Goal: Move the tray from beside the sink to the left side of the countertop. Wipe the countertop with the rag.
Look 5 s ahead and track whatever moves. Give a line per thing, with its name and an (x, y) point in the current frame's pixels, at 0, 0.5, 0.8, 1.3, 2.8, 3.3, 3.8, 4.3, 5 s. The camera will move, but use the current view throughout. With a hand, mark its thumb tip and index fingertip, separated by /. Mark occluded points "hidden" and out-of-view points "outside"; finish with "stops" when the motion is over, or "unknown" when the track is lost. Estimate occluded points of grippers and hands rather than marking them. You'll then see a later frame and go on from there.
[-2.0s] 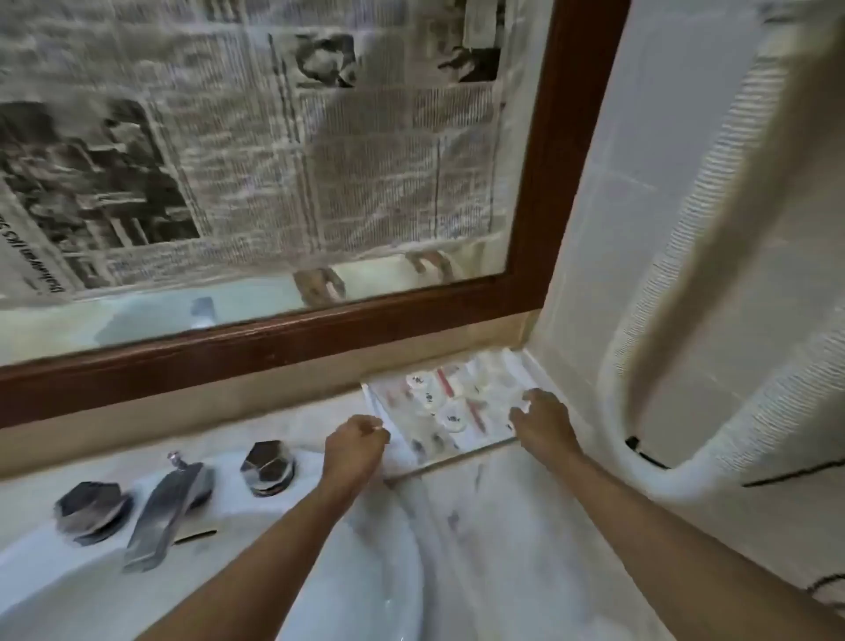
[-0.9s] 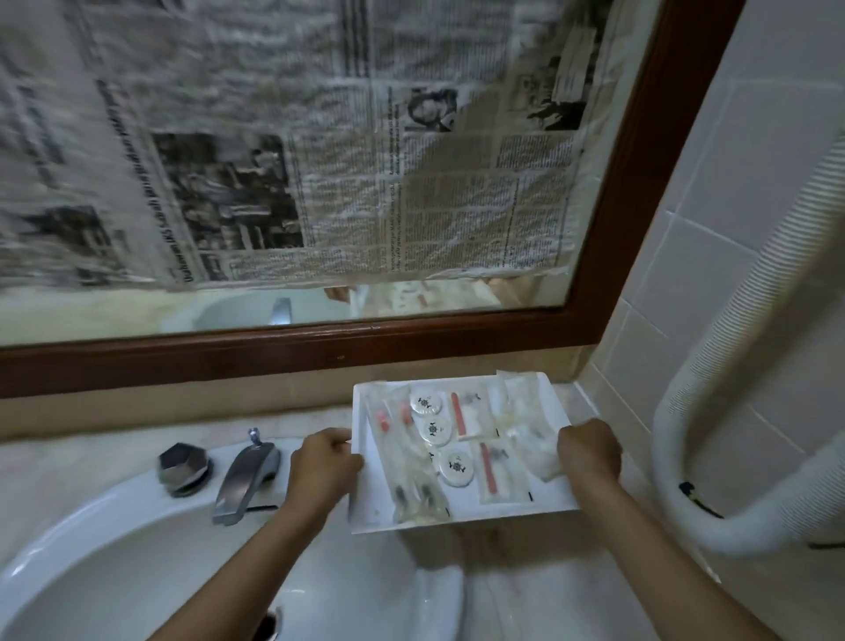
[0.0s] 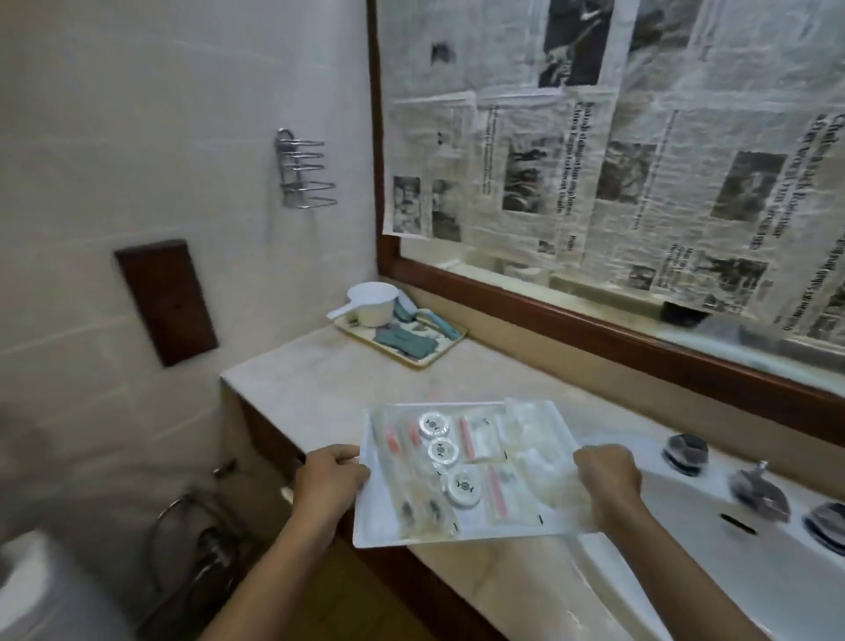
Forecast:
white tray of toiletries: (471, 472) (310, 412) (288, 386) (282, 372) stops
green rag: (405, 342) (405, 342) (405, 342) (405, 342) (434, 332) (503, 440) (502, 416) (534, 417) (476, 427)
left hand: (362, 474)/(370, 457) (225, 440)/(231, 424) (231, 415)/(237, 404) (232, 393)/(234, 387) (354, 390)/(342, 373) (355, 400)/(344, 380) (356, 403)/(344, 383) (367, 400)/(353, 386) (363, 402)/(356, 385)
right hand: (587, 463)/(583, 468) (384, 381)/(383, 385) (334, 351)/(343, 359) (322, 341)/(332, 345) (442, 328)/(434, 325) (486, 441)/(507, 433) (480, 411)/(494, 401) (517, 417)/(525, 403) (462, 432)/(459, 414)

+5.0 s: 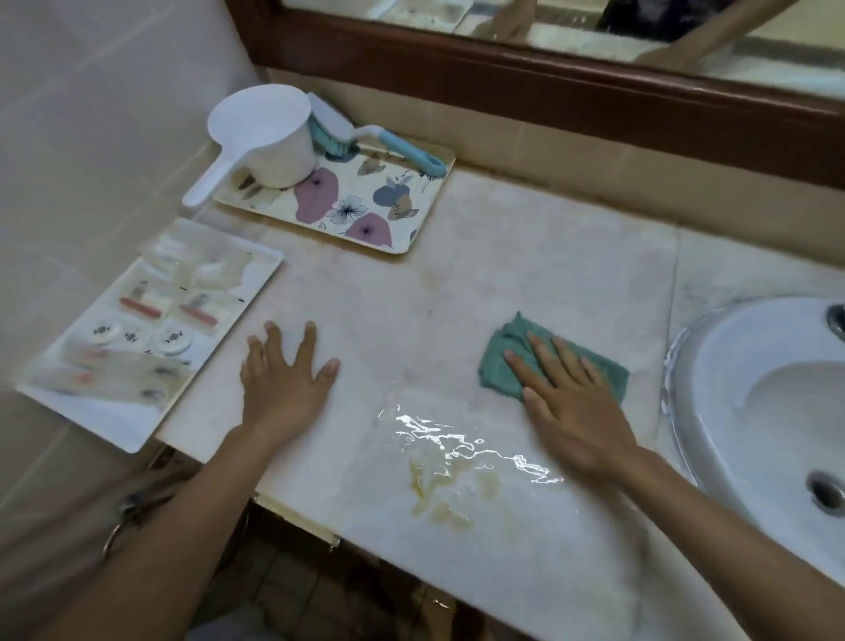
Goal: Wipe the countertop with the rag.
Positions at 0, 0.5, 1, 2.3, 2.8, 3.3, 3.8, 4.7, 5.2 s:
green rag: (548, 366) (410, 441) (478, 306) (586, 461) (555, 385) (609, 458) outside outside outside
left hand: (332, 357)/(306, 322) (330, 364)/(306, 327) (324, 367)/(301, 331) (455, 384)/(463, 367) (475, 357)/(478, 325) (473, 357)/(476, 327) (486, 371)/(471, 343) outside outside
right hand: (531, 386)/(510, 345) (391, 475)/(368, 430) (449, 319)/(448, 285) (547, 457)/(566, 409) (511, 394)/(520, 351) (563, 462)/(577, 414) outside/(722, 626) outside outside

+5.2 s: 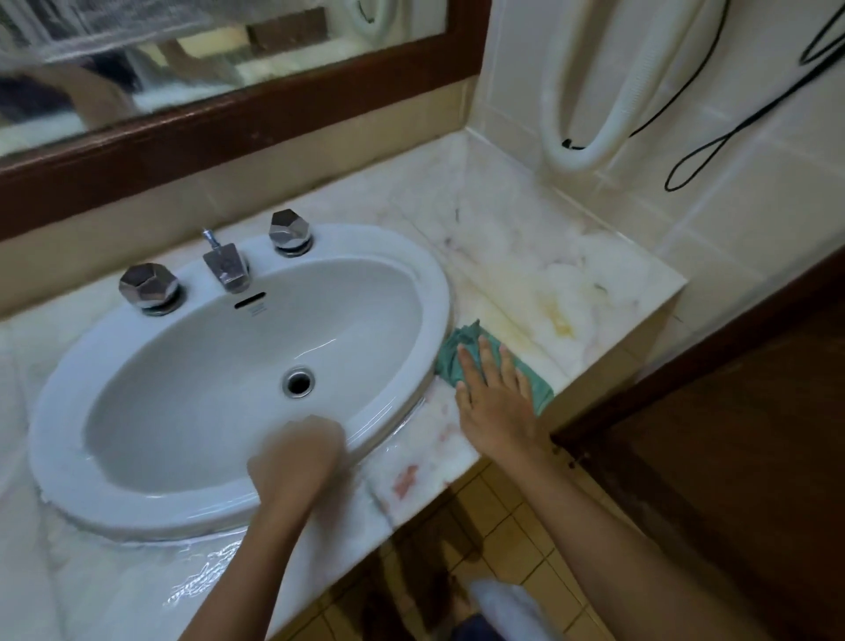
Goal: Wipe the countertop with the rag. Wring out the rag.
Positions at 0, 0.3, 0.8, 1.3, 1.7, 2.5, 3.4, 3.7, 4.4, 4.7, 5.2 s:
green rag: (490, 367) (565, 340) (510, 292) (509, 211) (607, 265) (557, 311) (348, 465) (346, 430) (302, 319) (295, 339) (286, 368)
left hand: (324, 429)/(332, 438) (399, 363)/(391, 339) (416, 300)/(405, 283) (422, 294)/(408, 284) (419, 297)/(408, 288) (426, 329)/(422, 343) (283, 496)/(255, 461) (330, 507)/(332, 383) (241, 326)/(225, 324) (273, 348)/(275, 353) (306, 364)/(287, 356)
right hand: (462, 378)/(465, 341) (555, 359)/(561, 331) (492, 306)/(490, 279) (491, 221)/(492, 198) (590, 273)/(588, 248) (542, 331)/(536, 297) (342, 424)/(323, 448) (313, 399)/(273, 418) (300, 373)/(300, 341) (296, 325)/(283, 321) (294, 330)/(283, 316)

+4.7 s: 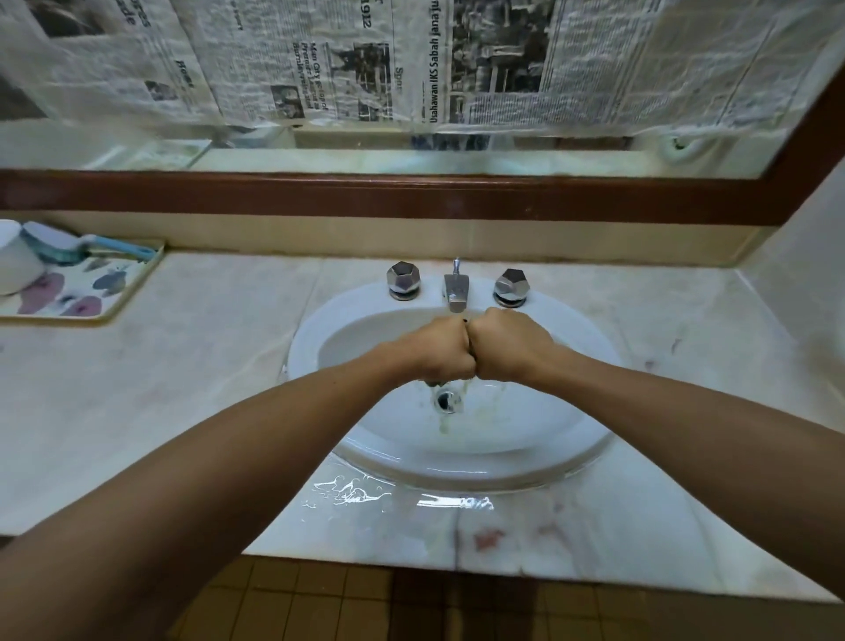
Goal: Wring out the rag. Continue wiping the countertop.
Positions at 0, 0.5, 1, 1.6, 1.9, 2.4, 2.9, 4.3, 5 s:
green rag: (479, 367) (458, 383) (567, 493) (837, 460) (723, 448) (720, 330) (765, 475) (757, 526) (661, 516)
left hand: (458, 365)/(458, 369) (473, 390)/(465, 376) (534, 483)/(541, 443) (619, 426)/(606, 380) (632, 413)/(608, 374) (631, 412)/(606, 374) (633, 404)/(612, 375) (627, 400)/(611, 378) (497, 475)/(490, 448)
right hand: (482, 358)/(475, 350) (478, 360)/(477, 346) (538, 475)/(566, 496) (837, 488)/outside (694, 456)/(690, 432) (698, 329)/(707, 312) (742, 485)/(739, 445) (745, 551)/(744, 508) (653, 545)/(645, 497)

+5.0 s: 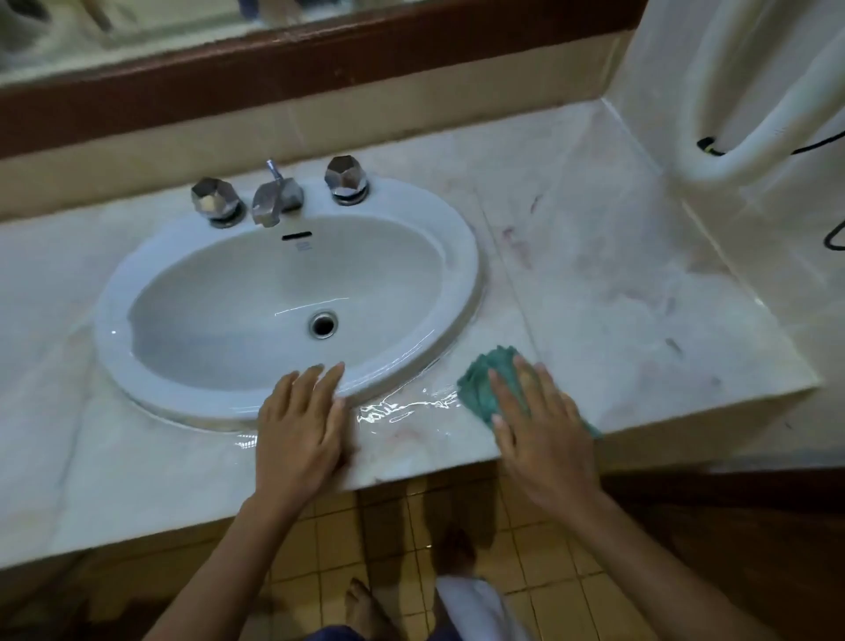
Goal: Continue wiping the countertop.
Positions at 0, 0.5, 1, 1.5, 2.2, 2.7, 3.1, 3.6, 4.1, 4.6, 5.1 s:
green rag: (508, 389) (481, 371) (216, 491) (134, 458) (61, 480) outside (48, 370) outside outside outside outside
left hand: (337, 397)/(337, 369) (324, 410)/(331, 378) outside outside outside outside outside outside outside outside outside
right hand: (500, 419)/(496, 373) (451, 376)/(474, 337) (184, 514)/(205, 451) (116, 484)/(124, 428) (50, 503)/(51, 452) outside (34, 390)/(56, 345) outside outside outside outside

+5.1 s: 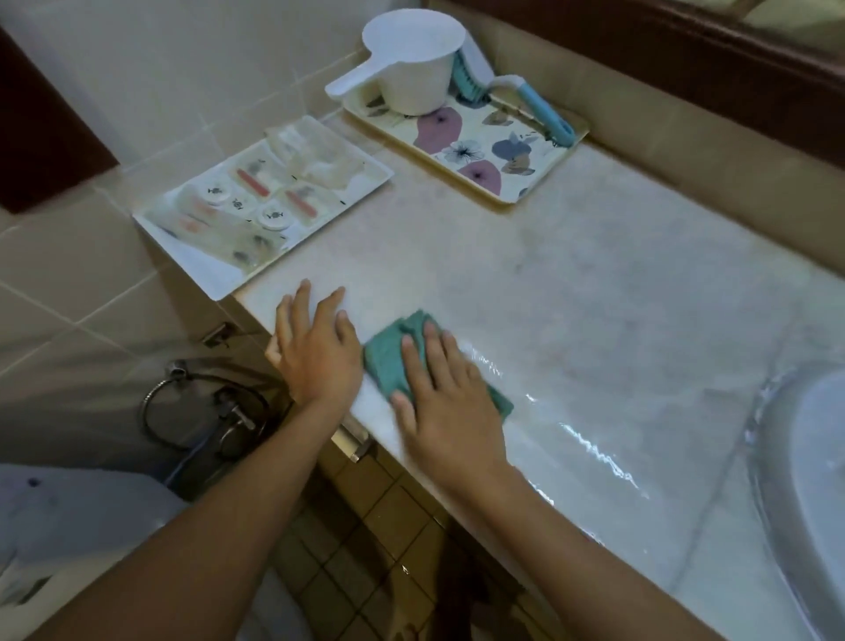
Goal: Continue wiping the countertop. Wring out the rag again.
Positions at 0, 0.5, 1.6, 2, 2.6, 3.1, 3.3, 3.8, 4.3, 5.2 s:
green rag: (422, 363) (673, 439) hidden hidden hidden outside outside hidden outside outside
right hand: (399, 388)/(413, 334) (635, 441)/(670, 403) unknown

